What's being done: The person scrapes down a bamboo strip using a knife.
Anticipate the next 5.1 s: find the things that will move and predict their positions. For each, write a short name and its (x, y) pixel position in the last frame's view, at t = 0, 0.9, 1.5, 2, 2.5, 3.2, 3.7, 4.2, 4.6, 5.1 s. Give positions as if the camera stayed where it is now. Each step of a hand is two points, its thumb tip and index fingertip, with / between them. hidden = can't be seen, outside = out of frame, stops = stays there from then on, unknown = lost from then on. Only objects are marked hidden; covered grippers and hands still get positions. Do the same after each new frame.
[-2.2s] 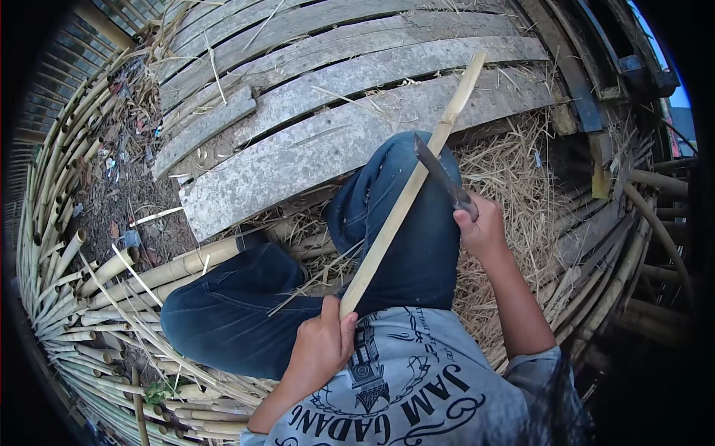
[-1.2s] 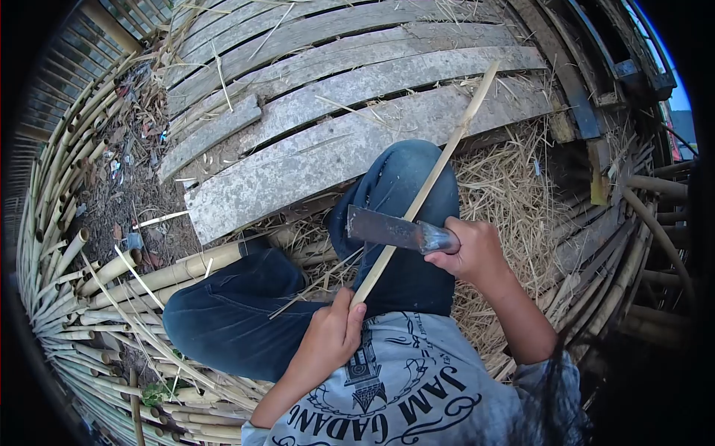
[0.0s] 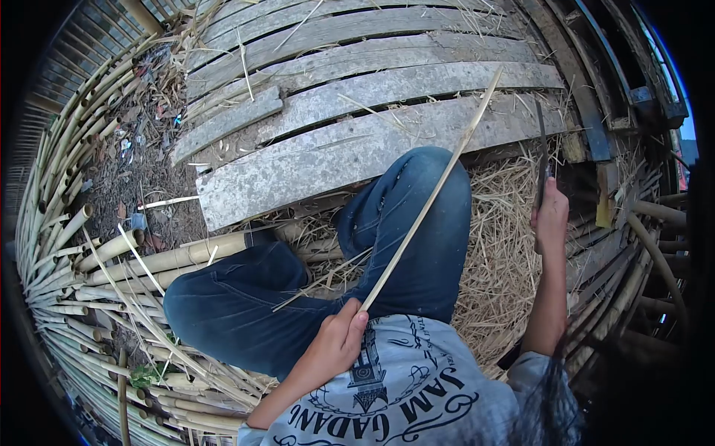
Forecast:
flat bamboo strip: (441, 184) (442, 185) (435, 180) (448, 186) (449, 168) (480, 157) (496, 113) (469, 15) (515, 146) (508, 180)
knife with metal handle: (543, 167) (456, 206) (421, 223) (483, 154) (460, 194) (531, 179) (539, 174) (499, 187) (472, 195) (499, 207)
left hand: (364, 313)/(359, 321) (373, 310)/(366, 314) (371, 309)/(359, 315) (377, 307)/(368, 310) (375, 298)/(369, 304) (405, 278)/(400, 286) (429, 221)/(400, 246) (356, 116)/(336, 135) (418, 237)/(398, 237) (419, 262)/(401, 262)
right hand: (539, 181)/(536, 208) (474, 226)/(503, 204) (447, 243)/(480, 222) (480, 186)/(509, 180) (481, 207)/(512, 192) (530, 199)/(533, 213) (537, 199)/(519, 221) (491, 210)/(497, 223) (489, 234)/(508, 237) (503, 237)/(507, 249)

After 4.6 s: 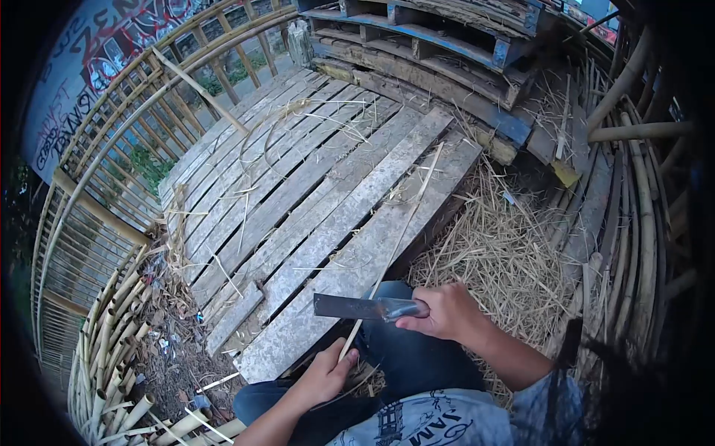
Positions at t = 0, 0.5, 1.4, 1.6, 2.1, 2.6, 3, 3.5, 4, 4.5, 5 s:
flat bamboo strip: (398, 246) (417, 266) (422, 282) (423, 278) (423, 283) (417, 279) (415, 278) (411, 277) (415, 279) (424, 277) (415, 271)
knife with metal handle: (374, 309) (423, 289) (468, 252) (454, 261) (464, 254) (441, 265) (414, 307) (427, 270) (439, 256) (458, 242) (431, 290)
left hand: (354, 352)/(349, 355) (373, 362)/(366, 367) (372, 367)/(369, 370) (374, 364)/(371, 369) (371, 365)/(360, 368) (373, 364)/(366, 367) (371, 365)/(364, 368) (373, 365)/(366, 368) (371, 364)/(366, 366) (371, 364)/(366, 369) (363, 362)/(361, 368)
right hand: (397, 327)/(428, 313) (435, 310)/(457, 308) (466, 274)/(490, 271) (457, 283)/(478, 287) (464, 270)/(484, 277) (444, 285)/(462, 288) (428, 320)/(455, 310) (436, 291)/(461, 289) (445, 283)/(469, 282) (458, 263)/(482, 256) (461, 257)/(481, 254)

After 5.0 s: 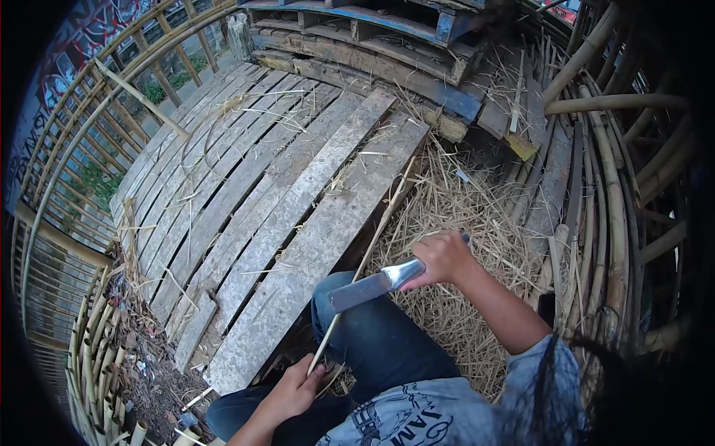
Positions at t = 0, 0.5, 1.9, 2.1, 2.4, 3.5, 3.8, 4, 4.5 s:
flat bamboo strip: (363, 264) (342, 227) (345, 253) (348, 234) (343, 263) (348, 313) (352, 318) (351, 320) (343, 345)
knife with metal handle: (382, 283) (419, 233) (368, 246) (359, 260) (351, 277) (369, 287) (381, 261) (380, 256) (465, 190)
left hand: (321, 367)/(321, 372) (326, 345)/(327, 354) (340, 415)/(296, 369) (336, 356)/(311, 327) (346, 375)/(333, 364) (358, 427)/(353, 404) (357, 428)/(349, 404) (358, 428)/(351, 406) (343, 445)/(334, 426)
right hand: (410, 246)/(433, 240) (406, 258)/(417, 270) (328, 282)/(337, 279) (318, 299)/(321, 298) (358, 315)/(373, 309) (404, 292)/(405, 287) (410, 270)/(411, 269) (413, 255)/(414, 254) (477, 223)/(482, 222)

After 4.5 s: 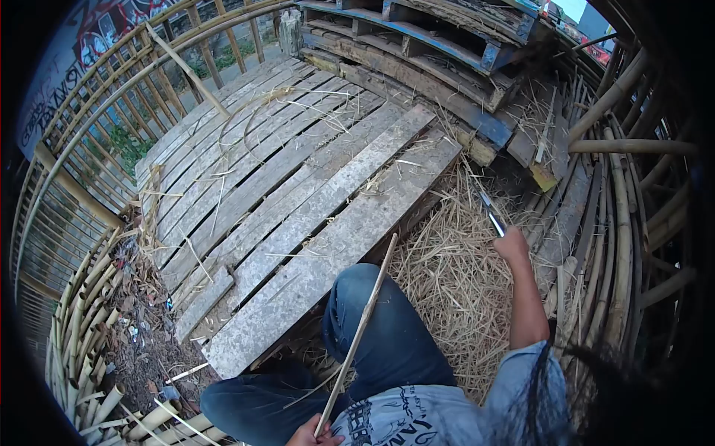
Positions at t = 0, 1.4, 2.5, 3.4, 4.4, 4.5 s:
flat bamboo strip: (359, 334) (395, 272) (392, 274) (387, 264) stops
knife with metal handle: (489, 209) (385, 313) (388, 327) (389, 315) (423, 292) (393, 310)
left hand: (341, 435)/(335, 414) (388, 363)/(374, 358) (382, 357)/(374, 347) stops
right hand: (496, 240)/(500, 240) (418, 316)/(425, 314) (423, 323)/(429, 320) (427, 313)/(434, 310) (442, 303)/(447, 302) (424, 312)/(429, 309)

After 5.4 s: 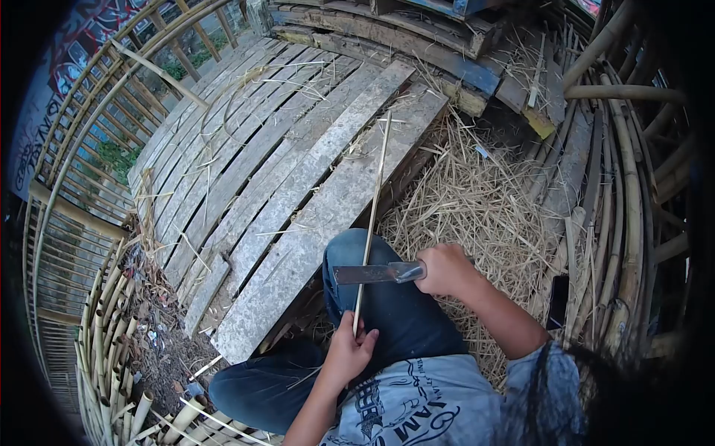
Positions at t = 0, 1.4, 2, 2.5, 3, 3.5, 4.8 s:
flat bamboo strip: (371, 229) (364, 229) (368, 218) (388, 228) (384, 235) (356, 247) (356, 245)
knife with metal handle: (385, 273) (444, 153) (373, 274) (426, 185) (395, 212) (426, 228) (373, 240)
right hand: (421, 274)/(427, 270) (462, 183)/(469, 183) (409, 260)/(412, 251) (441, 207)/(447, 210) (420, 222)/(426, 223) (425, 241)/(435, 244) (410, 244)/(416, 242)

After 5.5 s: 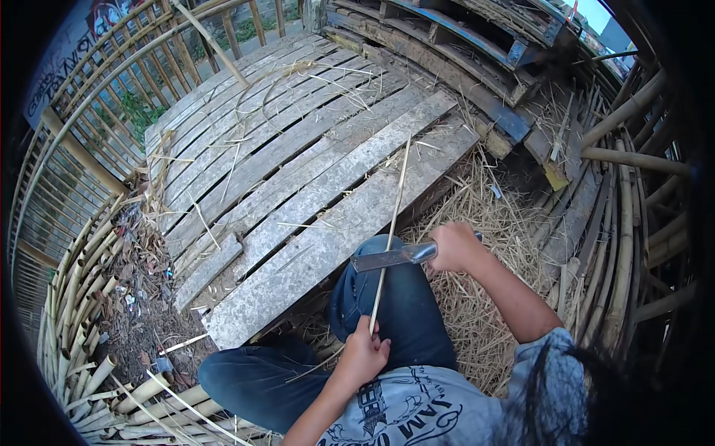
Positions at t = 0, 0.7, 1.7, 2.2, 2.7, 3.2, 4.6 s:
flat bamboo strip: (387, 254) (377, 261) (378, 262) (382, 256) (380, 268) (370, 283) (362, 305)
knife with metal handle: (402, 255) (502, 204) (404, 259) (388, 278) (389, 281) (392, 272) (413, 249)
left hand: (388, 342)/(377, 332) (381, 354)/(367, 347) (391, 346)/(375, 339) (394, 341)/(379, 336) (389, 353)/(376, 347) (362, 387)/(352, 381) (356, 416)/(339, 402)
right hand: (433, 256)/(436, 249) (508, 232)/(513, 234) (432, 280)/(436, 278) (423, 285)/(427, 278) (422, 285)/(428, 281) (422, 281)/(428, 279) (428, 267)/(430, 269)

